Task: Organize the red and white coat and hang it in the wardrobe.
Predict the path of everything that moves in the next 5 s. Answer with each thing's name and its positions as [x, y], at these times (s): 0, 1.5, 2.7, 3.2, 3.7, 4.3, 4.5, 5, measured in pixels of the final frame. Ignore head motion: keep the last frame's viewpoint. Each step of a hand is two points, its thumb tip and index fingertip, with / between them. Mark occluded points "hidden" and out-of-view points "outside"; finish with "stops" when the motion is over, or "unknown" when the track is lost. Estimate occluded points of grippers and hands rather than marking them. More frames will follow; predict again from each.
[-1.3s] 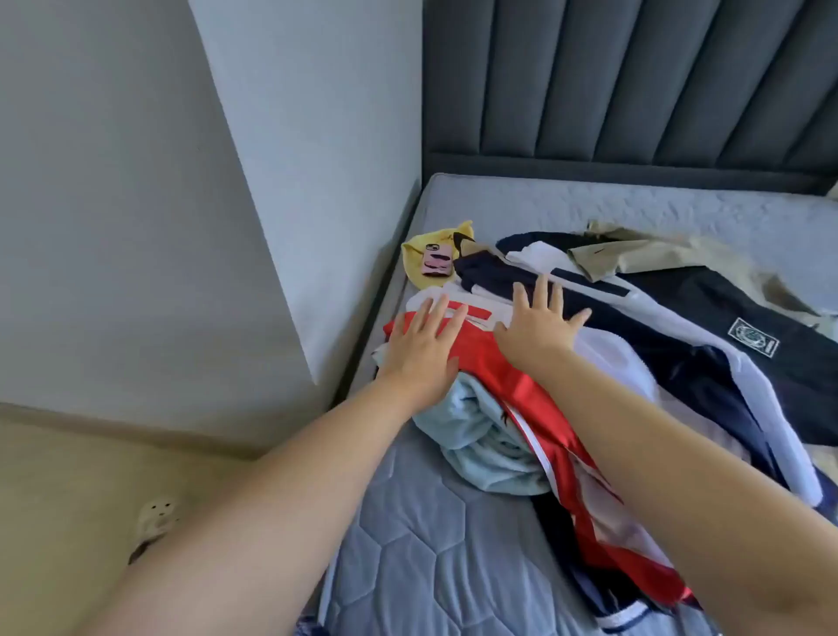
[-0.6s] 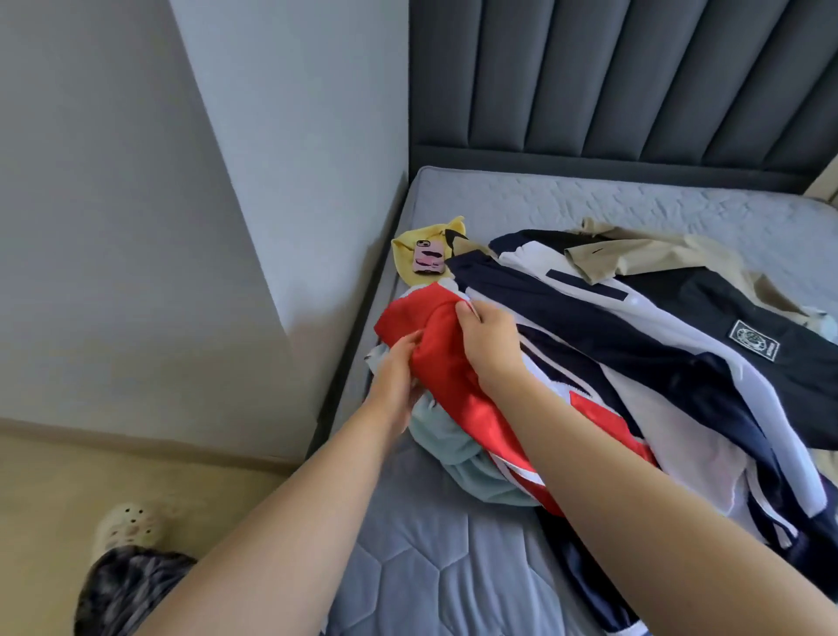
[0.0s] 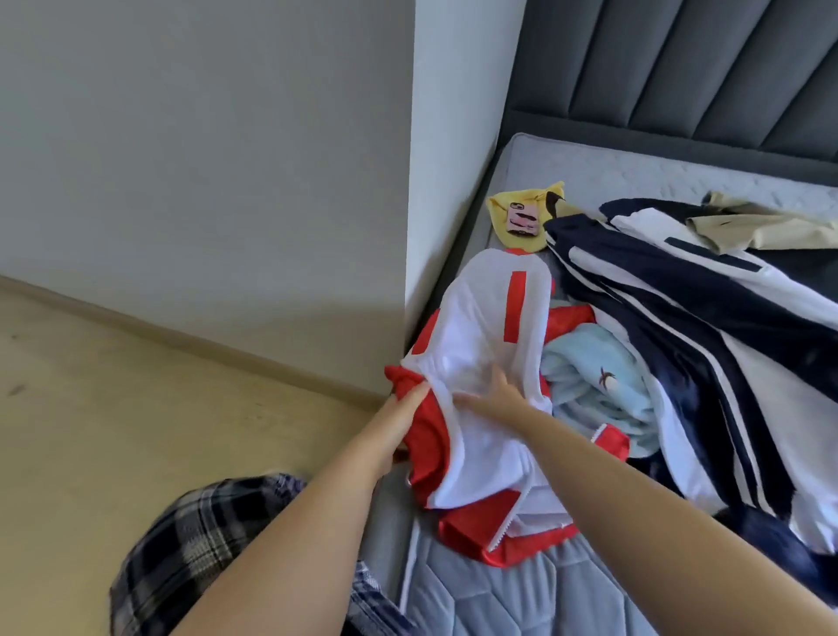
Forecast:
red and white zip jacket: [484, 393] [444, 361] [418, 362] [430, 366] [432, 376] [387, 333] [278, 231] outside
left hand: [426, 383]/[428, 393] [435, 405]/[432, 393] [366, 366]/[366, 351] [413, 346]/[410, 340] [404, 348]/[416, 339] [299, 296]/[308, 298] [197, 175]/[203, 177] outside
right hand: [450, 393]/[491, 362] [478, 388]/[440, 340] [451, 288]/[447, 290] [476, 304]/[460, 267] [426, 353]/[421, 345] [399, 258]/[393, 268] [288, 120]/[278, 128] unknown

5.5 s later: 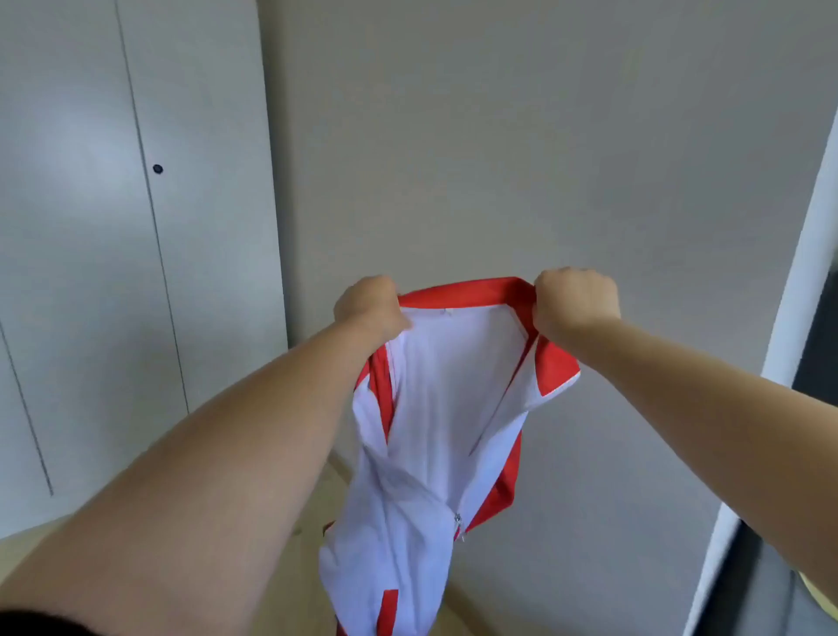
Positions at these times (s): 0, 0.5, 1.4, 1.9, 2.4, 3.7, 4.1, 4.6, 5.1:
red and white zip jacket: [432, 439] [484, 520] [460, 525] [472, 535] [464, 524] outside outside outside outside
left hand: [407, 318]/[393, 309] [410, 361]/[411, 361] [406, 391]/[412, 402] [429, 421]/[432, 402] [410, 393]/[406, 398] [586, 483]/[569, 449] [763, 393]/[699, 394] [694, 364]/[745, 354] outside
right hand: [552, 297]/[545, 301] [535, 366]/[531, 385] [553, 383]/[539, 396] [530, 414]/[530, 409] [497, 386]/[507, 393] [617, 419]/[626, 415] outside outside outside

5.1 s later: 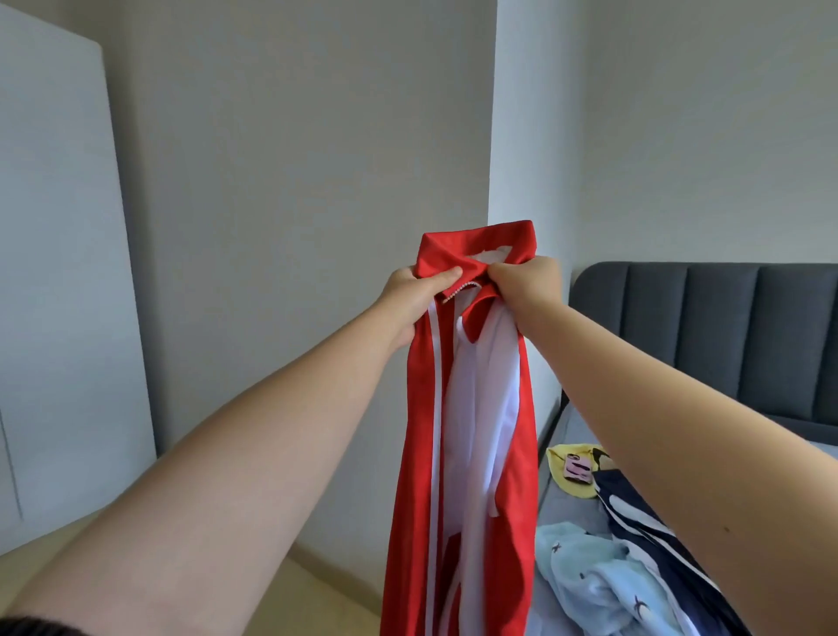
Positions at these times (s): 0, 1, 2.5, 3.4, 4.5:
red and white zip jacket: [469, 433] [579, 579] outside outside outside
left hand: [460, 274]/[458, 275] [508, 402]/[487, 403] outside outside outside
right hand: [495, 273]/[505, 277] [617, 398]/[645, 398] outside outside outside

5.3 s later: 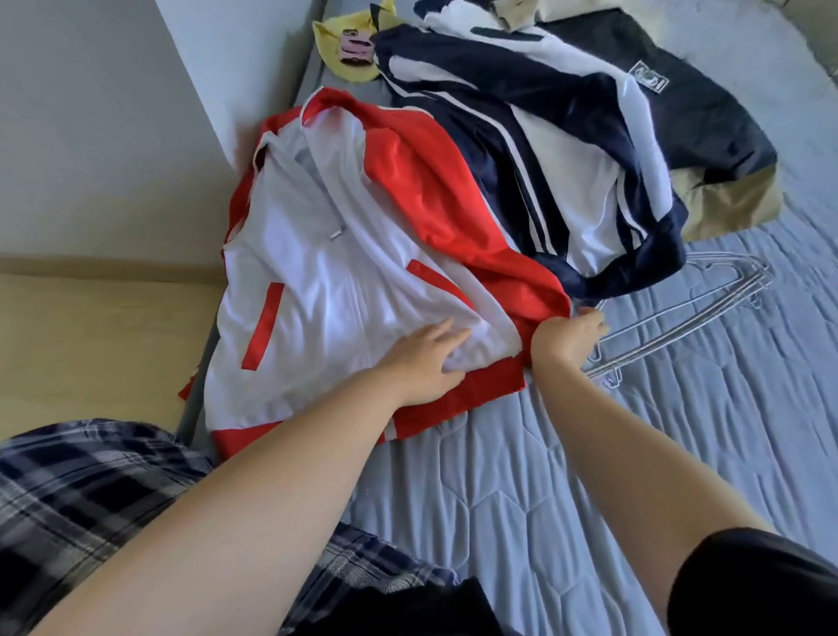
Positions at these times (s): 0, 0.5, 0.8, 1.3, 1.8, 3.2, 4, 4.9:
red and white zip jacket: [367, 269] [374, 277] [376, 275] [355, 286] [355, 286] [355, 286] [355, 286] [360, 280]
white wire hanger: [674, 308] [682, 315] [662, 278] [523, 96] [366, 104] [296, 242] [362, 157] [333, 160]
left hand: [462, 368]/[466, 321] [462, 370]/[464, 323] [442, 361]/[448, 339] [361, 346]/[378, 335] [241, 288]/[254, 283] [243, 282]/[253, 274] [281, 221]/[284, 204] [215, 206]/[232, 204]
right hand: [571, 327]/[577, 312] [568, 325]/[567, 323] [562, 298]/[553, 302] [383, 213]/[370, 216] [426, 219]/[406, 210] [338, 299]/[344, 215] [421, 161]/[423, 156] [394, 157]/[391, 177]

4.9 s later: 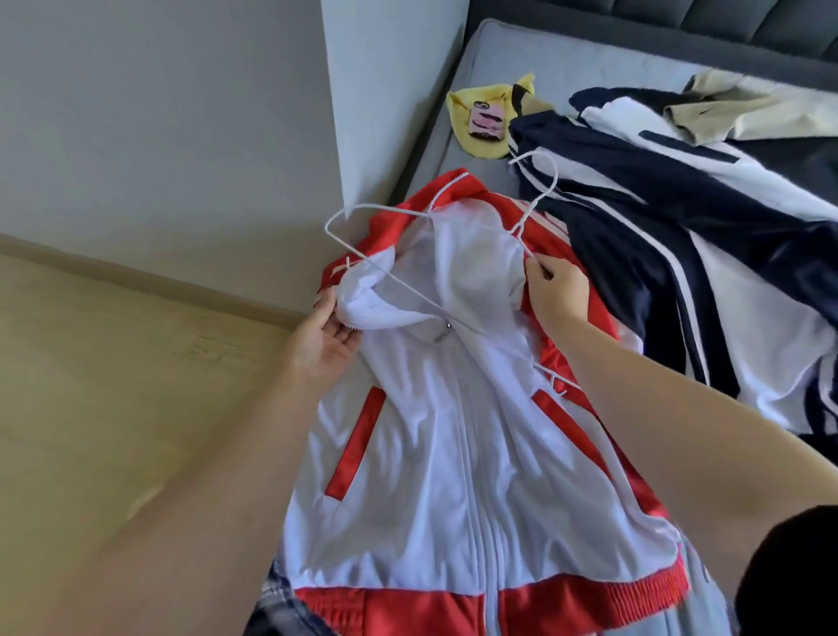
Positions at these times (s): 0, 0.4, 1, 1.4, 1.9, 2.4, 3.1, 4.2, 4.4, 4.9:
red and white zip jacket: [478, 407] [468, 421] [443, 462] [405, 482] [413, 488] [424, 446] [427, 439] [431, 444] [411, 453] [409, 471]
white wire hanger: [471, 262] [440, 274] [399, 275] [362, 232] [312, 293] [301, 277] [294, 294] [308, 311] [286, 302] [300, 298]
left hand: [337, 291]/[352, 289] [292, 311]/[311, 319] [315, 335]/[342, 337] [260, 316]/[263, 320] [269, 321]/[235, 259] [259, 321]/[270, 303] [244, 325]/[262, 320] [246, 341]/[267, 323] [232, 343]/[249, 323] [256, 340]/[278, 338]
right hand: [538, 267]/[530, 289] [528, 274]/[518, 289] [440, 274]/[436, 281] [408, 257]/[397, 269] [358, 280]/[355, 268] [408, 322]/[427, 305] [532, 257]/[523, 257] [515, 226]/[508, 243] [432, 200]/[436, 218] [338, 265]/[350, 260]

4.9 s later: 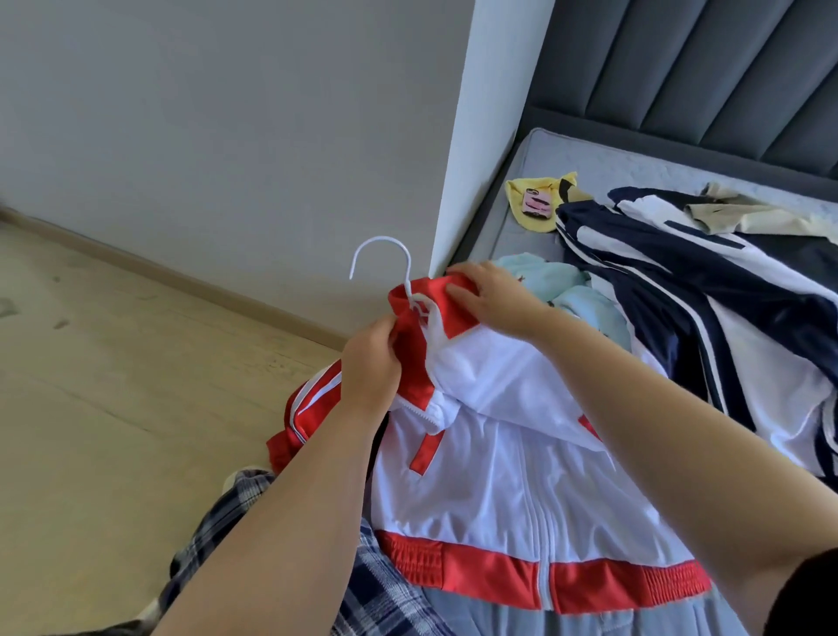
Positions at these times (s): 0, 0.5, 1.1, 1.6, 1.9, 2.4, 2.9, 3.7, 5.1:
red and white zip jacket: [491, 439] [383, 311] outside outside outside outside outside outside outside
white wire hanger: [416, 308] [255, 63] hidden outside outside outside outside outside outside
left hand: [383, 335]/[396, 336] [206, 85]/[224, 96] unknown
right hand: [449, 287]/[452, 286] [312, 86]/[322, 90] unknown

